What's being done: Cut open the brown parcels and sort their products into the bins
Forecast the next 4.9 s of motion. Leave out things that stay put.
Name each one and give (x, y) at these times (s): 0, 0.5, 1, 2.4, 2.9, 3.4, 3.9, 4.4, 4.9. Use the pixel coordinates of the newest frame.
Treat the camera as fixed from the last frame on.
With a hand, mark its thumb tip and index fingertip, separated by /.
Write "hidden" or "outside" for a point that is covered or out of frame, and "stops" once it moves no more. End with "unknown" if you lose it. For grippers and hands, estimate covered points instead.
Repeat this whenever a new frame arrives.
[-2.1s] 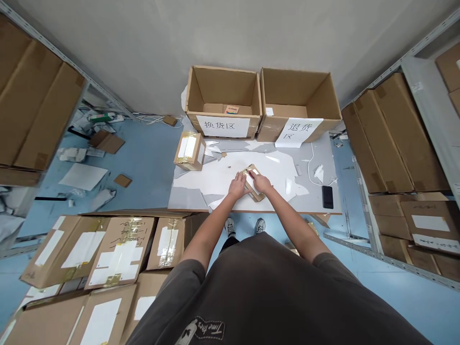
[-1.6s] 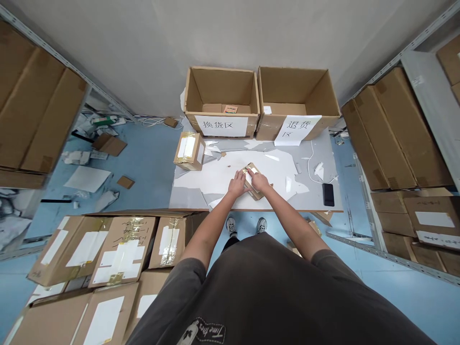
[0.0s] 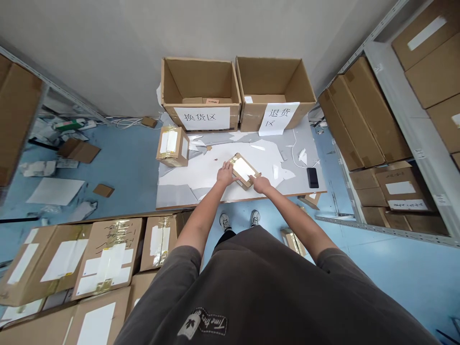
red and black utility knife: (253, 178) (257, 183) (264, 182) (264, 173) stops
left hand: (241, 177)/(233, 162) (240, 178)/(233, 163) (242, 182)/(239, 164) (247, 181)/(243, 162) (249, 180)/(248, 163) (248, 180)/(248, 171) stops
right hand: (255, 184)/(250, 176) (261, 191)/(255, 181) (269, 190)/(263, 179) (263, 173)/(264, 173) (263, 173)/(264, 172) (264, 177)/(265, 175) stops

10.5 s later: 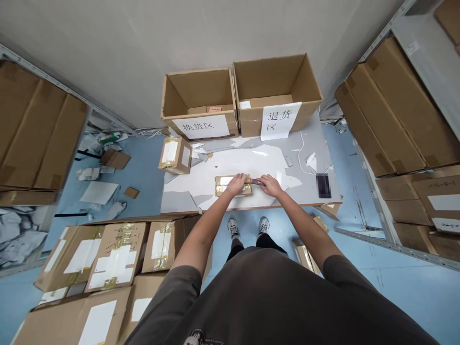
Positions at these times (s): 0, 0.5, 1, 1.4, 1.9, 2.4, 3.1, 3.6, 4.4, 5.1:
small flat brown taped parcel: (234, 186) (233, 186) (234, 186) (235, 185) (237, 185) (235, 177) stops
red and black utility knife: (258, 182) (267, 184) (263, 181) (260, 178) (261, 177) (259, 177) (261, 181) (261, 182) (262, 176) (261, 177)
left hand: (240, 182)/(246, 179) (240, 189)/(242, 179) (244, 190)/(235, 172) (240, 185)/(237, 170) (234, 193)/(247, 180) (242, 188)/(235, 167) (245, 185)/(245, 172) stops
right hand: (263, 186)/(257, 180) (272, 188)/(267, 182) (265, 187)/(263, 179) (260, 183)/(259, 175) (261, 182)/(260, 176) (259, 180)/(259, 175) (261, 180)/(262, 180) (260, 179)/(261, 183) (263, 174)/(264, 178) (260, 177)/(262, 181)

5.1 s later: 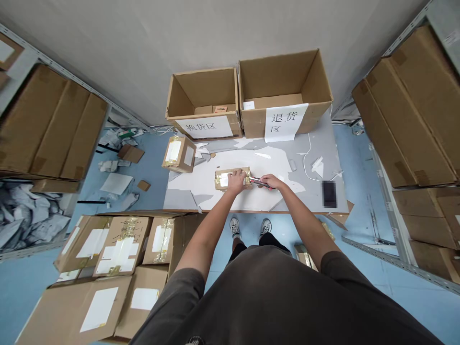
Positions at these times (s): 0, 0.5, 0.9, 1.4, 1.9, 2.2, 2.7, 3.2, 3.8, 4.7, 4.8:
left hand: (246, 188)/(246, 177) (242, 180)/(244, 176) (242, 181)/(244, 172) (241, 178)/(244, 171) stops

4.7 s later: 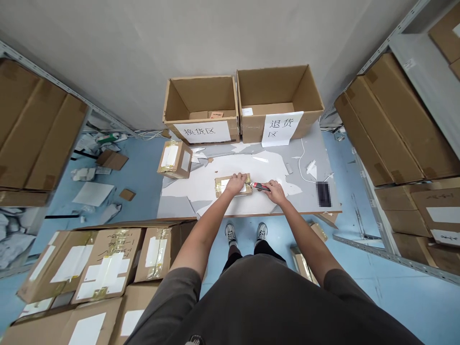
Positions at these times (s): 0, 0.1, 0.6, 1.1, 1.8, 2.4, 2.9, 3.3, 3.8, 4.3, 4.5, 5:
red and black utility knife: (261, 186) (260, 186) (259, 184) (264, 178) (262, 186) (271, 184) (280, 184) (283, 184) (287, 186) (291, 195) (290, 192) (289, 198)
left hand: (239, 181)/(244, 175) (239, 181)/(244, 176) (240, 182)/(244, 175) (238, 183)/(243, 175) (239, 185)/(242, 178) (239, 186)/(242, 179) (231, 198)/(226, 178) (230, 199)/(227, 178) (238, 194)/(222, 182) (234, 190)/(221, 186) (233, 190)/(223, 183) (236, 186)/(224, 179)
right hand: (263, 190)/(260, 185) (263, 190)/(260, 185) (263, 189)/(260, 185) (268, 183)/(265, 179) (266, 186)/(266, 181) (273, 183)/(270, 186) (279, 187)/(280, 188) (284, 184)/(285, 190) (286, 192)/(284, 186) (290, 194)/(292, 196) (284, 192)/(289, 186) (231, 198)/(241, 186)

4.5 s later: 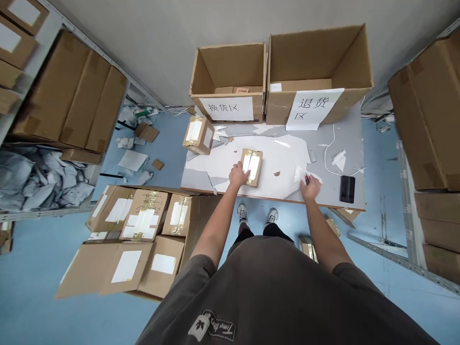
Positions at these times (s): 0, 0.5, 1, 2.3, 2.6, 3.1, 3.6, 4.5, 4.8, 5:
small flat brown taped parcel: (251, 168) (251, 167) (249, 166) (251, 169) (249, 169) (244, 171) (245, 171) (244, 173) (243, 173) (240, 174)
right hand: (301, 179)/(308, 175) (246, 178)/(257, 168) (241, 178)/(256, 169) (263, 178)/(266, 171) (253, 177)/(258, 172) (254, 175)/(257, 165) (261, 180)/(262, 169) (246, 189)/(263, 172) (247, 190)/(258, 170) (249, 188)/(256, 170)

